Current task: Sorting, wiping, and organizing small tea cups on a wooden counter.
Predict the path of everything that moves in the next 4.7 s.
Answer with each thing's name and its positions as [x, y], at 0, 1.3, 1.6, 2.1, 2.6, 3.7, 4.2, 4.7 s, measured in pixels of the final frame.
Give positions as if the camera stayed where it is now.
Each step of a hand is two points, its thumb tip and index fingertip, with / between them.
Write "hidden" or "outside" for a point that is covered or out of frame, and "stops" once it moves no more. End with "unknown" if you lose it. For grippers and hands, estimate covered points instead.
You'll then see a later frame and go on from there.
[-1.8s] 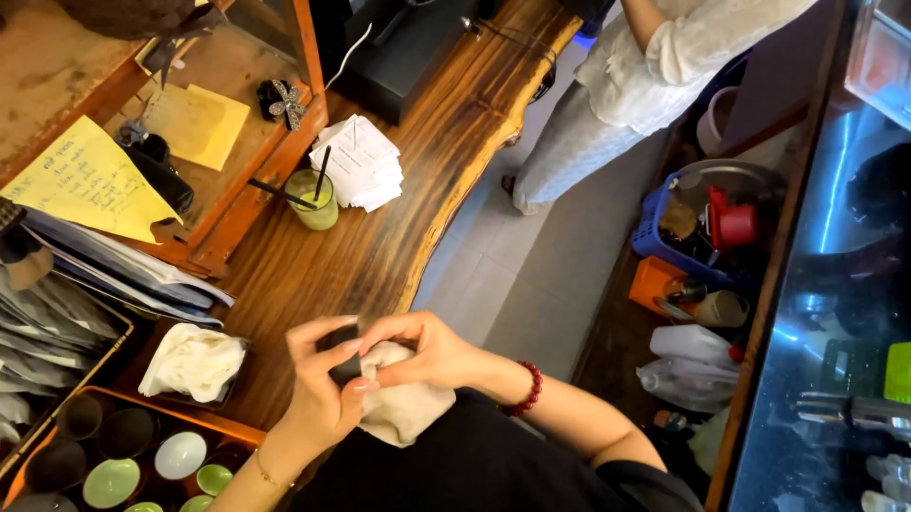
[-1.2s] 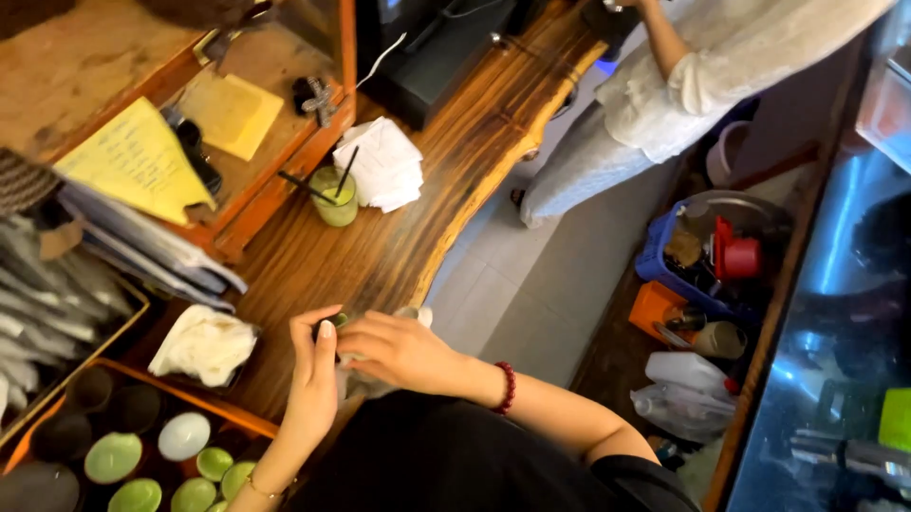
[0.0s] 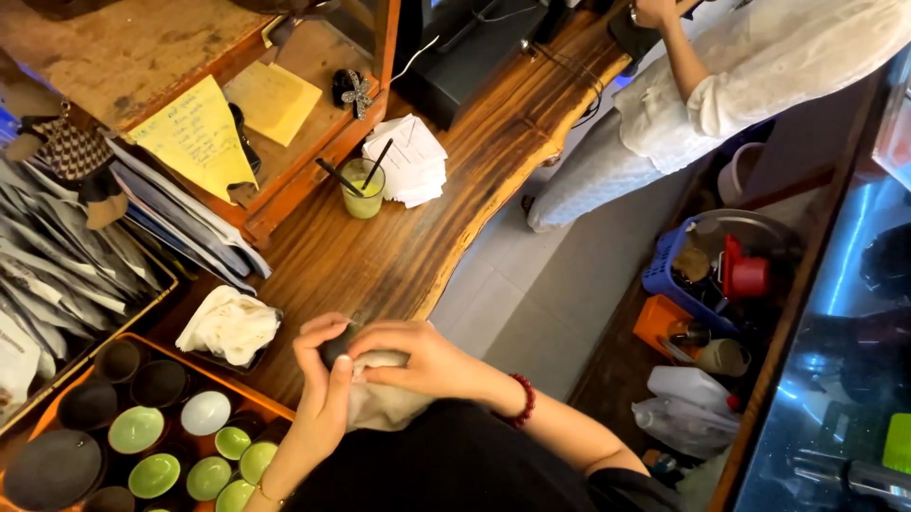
beige wiping cloth: [382, 397] [330, 346] [324, 361] [322, 377] [329, 398] [305, 399] [183, 506] [341, 448]
small dark tea cup with green interior: [339, 348] outside [179, 492] [173, 493] stops
small dark tea cup with green interior: hidden outside outside outside outside outside [164, 508] [296, 398]
left hand: [345, 356]/[338, 330] outside [192, 503]/[130, 498] [236, 458]/[239, 440] outside outside outside/[135, 495] [304, 399]/[316, 377]
right hand: [365, 380]/[353, 355] [321, 315]/[310, 292] [311, 331]/[299, 309] [308, 347]/[294, 324] [309, 356]/[272, 355] [294, 386]/[263, 383] outside [332, 430]/[333, 386]

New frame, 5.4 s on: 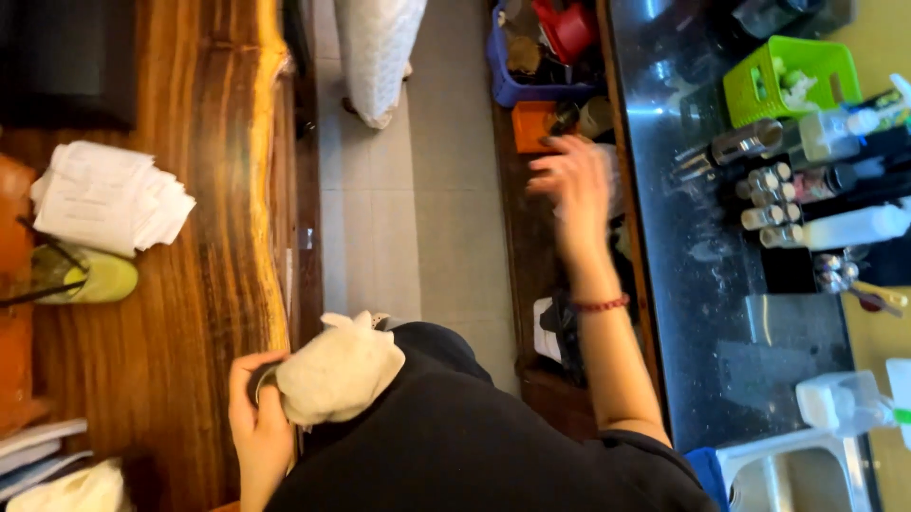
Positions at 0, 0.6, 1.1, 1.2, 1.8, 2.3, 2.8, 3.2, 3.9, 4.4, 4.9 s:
beige wiping cloth: [339, 370] [188, 379] [117, 461] [134, 465] [228, 490] [130, 423] [241, 398] [164, 293] [192, 367] [199, 431] outside
small dark tea cup with green interior: [270, 385] [185, 428] outside outside outside outside outside outside outside outside outside
left hand: [273, 377]/[278, 358] [172, 452]/[166, 416] outside/[102, 511] outside outside outside/[100, 493] outside outside outside outside outside
right hand: [571, 176]/[567, 157] [204, 440]/[158, 451] [188, 496]/outside [188, 496]/outside [194, 487]/[150, 491] [183, 470]/[151, 498] [183, 399]/[176, 405] [164, 323]/[155, 333] [173, 363]/[142, 367] [204, 419]/[153, 428] outside

